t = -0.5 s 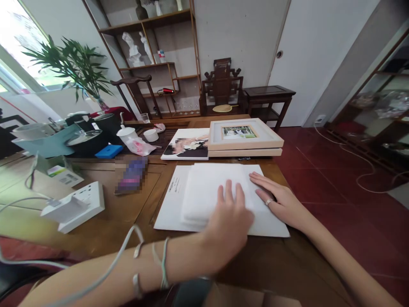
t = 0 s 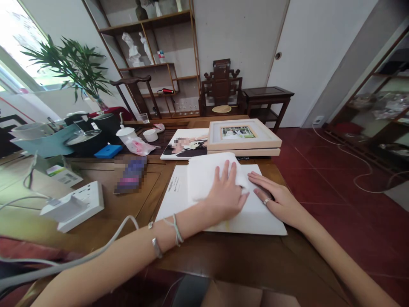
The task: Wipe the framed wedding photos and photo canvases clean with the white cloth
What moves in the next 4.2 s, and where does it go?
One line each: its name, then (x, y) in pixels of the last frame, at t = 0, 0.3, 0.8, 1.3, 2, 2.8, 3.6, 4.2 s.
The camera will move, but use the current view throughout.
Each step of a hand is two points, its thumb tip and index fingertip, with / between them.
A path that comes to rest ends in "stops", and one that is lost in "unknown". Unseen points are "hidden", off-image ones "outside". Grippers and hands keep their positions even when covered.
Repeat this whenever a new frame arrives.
white cloth: (216, 177) (224, 199) (219, 180) (237, 230) (240, 227) (229, 170) (217, 178) (215, 188)
left hand: (249, 196)/(237, 193) (258, 229)/(253, 216) (248, 199)/(243, 190) (285, 267)/(273, 238) (288, 278)/(277, 250) (245, 176)/(247, 179) (248, 200)/(238, 194) (241, 212)/(235, 208)
right hand: (256, 190)/(247, 178) (260, 189)/(246, 177) (260, 190)/(246, 178) (260, 191)/(246, 177) (261, 184)/(249, 177) (258, 189)/(247, 180) stops

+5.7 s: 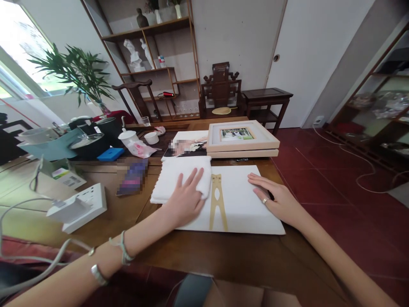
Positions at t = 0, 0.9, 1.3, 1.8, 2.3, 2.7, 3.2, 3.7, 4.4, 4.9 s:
white cloth: (183, 179) (175, 182) (171, 207) (172, 191) (171, 200) (171, 183) (174, 200) (179, 190) (179, 188) (177, 199)
left hand: (201, 197)/(195, 205) (192, 204)/(185, 216) (191, 237)/(184, 251) (190, 214)/(183, 228) (188, 223)/(181, 238) (191, 200)/(185, 213) (191, 229)/(184, 246) (194, 217)/(189, 233) (199, 209)/(194, 225) (198, 221)/(192, 234)

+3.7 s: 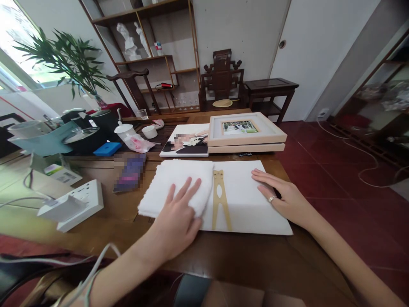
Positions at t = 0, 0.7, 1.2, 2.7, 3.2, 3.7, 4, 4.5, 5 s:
white cloth: (178, 188) (178, 185) (176, 197) (176, 186) (183, 172) (183, 198) (181, 172) (177, 215) (187, 181)
left hand: (195, 216)/(190, 232) (201, 207)/(195, 223) (199, 220)/(193, 234) (186, 211)/(181, 219) (194, 192)/(189, 200) (198, 228)/(193, 236) (194, 191)/(189, 200) (193, 253)/(189, 263) (207, 204)/(200, 216)

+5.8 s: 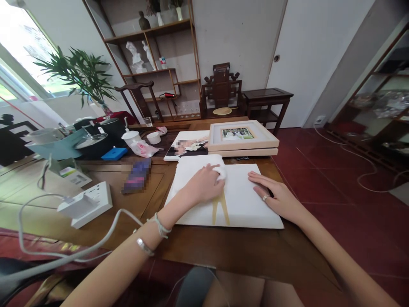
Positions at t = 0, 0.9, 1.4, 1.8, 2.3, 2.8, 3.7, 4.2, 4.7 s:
white cloth: (199, 174) (219, 183) (240, 231) (224, 176) (236, 194) (218, 187) (218, 176) (214, 195) (210, 203)
left hand: (220, 181)/(217, 187) (248, 203)/(243, 198) (284, 268)/(269, 248) (249, 189)/(246, 184) (260, 215)/(260, 208) (238, 209)/(240, 206) (242, 194)/(239, 191) (243, 218)/(240, 219) (233, 230)/(231, 237)
right hand: (255, 188)/(247, 178) (256, 188)/(246, 178) (261, 190)/(247, 177) (257, 187)/(246, 177) (264, 181)/(257, 173) (255, 187)/(248, 174) stops

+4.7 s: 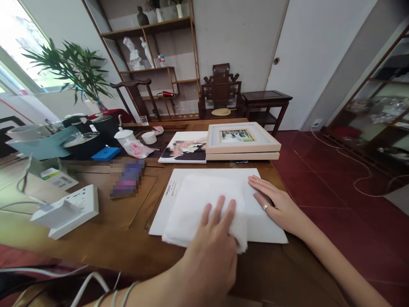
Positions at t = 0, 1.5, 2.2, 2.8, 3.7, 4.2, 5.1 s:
white cloth: (206, 211) (179, 181) (175, 179) (174, 211) (175, 217) (182, 176) (181, 179)
left hand: (231, 244)/(229, 251) (190, 202)/(185, 215) (186, 197)/(181, 210) (182, 245)/(185, 258) (187, 255)/(187, 264) (205, 191)/(189, 201) (206, 194)/(192, 208)

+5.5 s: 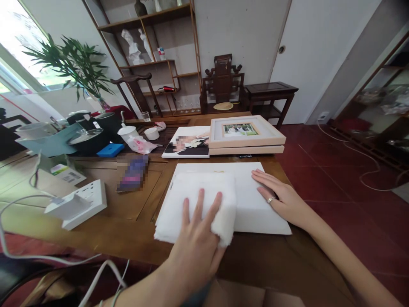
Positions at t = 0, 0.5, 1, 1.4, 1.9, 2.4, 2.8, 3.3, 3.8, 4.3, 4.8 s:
white cloth: (198, 206) (200, 174) (207, 203) (208, 176) (235, 223) (226, 174) (236, 218) (243, 217) (225, 183) (231, 170) (226, 206)
left hand: (224, 240)/(218, 243) (228, 184)/(220, 188) (234, 233)/(229, 235) (239, 181)/(230, 183) (280, 255)/(268, 234) (254, 189)/(248, 183) (276, 246)/(268, 227) (289, 239)/(276, 215) (235, 193)/(241, 190) (247, 177)/(252, 179) (250, 230)/(251, 226)
right hand: (259, 190)/(250, 176) (259, 189)/(250, 176) (259, 189)/(250, 176) (259, 189)/(251, 176) (262, 189)/(249, 176) (260, 188)/(249, 176) (262, 188)/(249, 175) (263, 182)/(253, 172) (261, 187)/(251, 172) stops

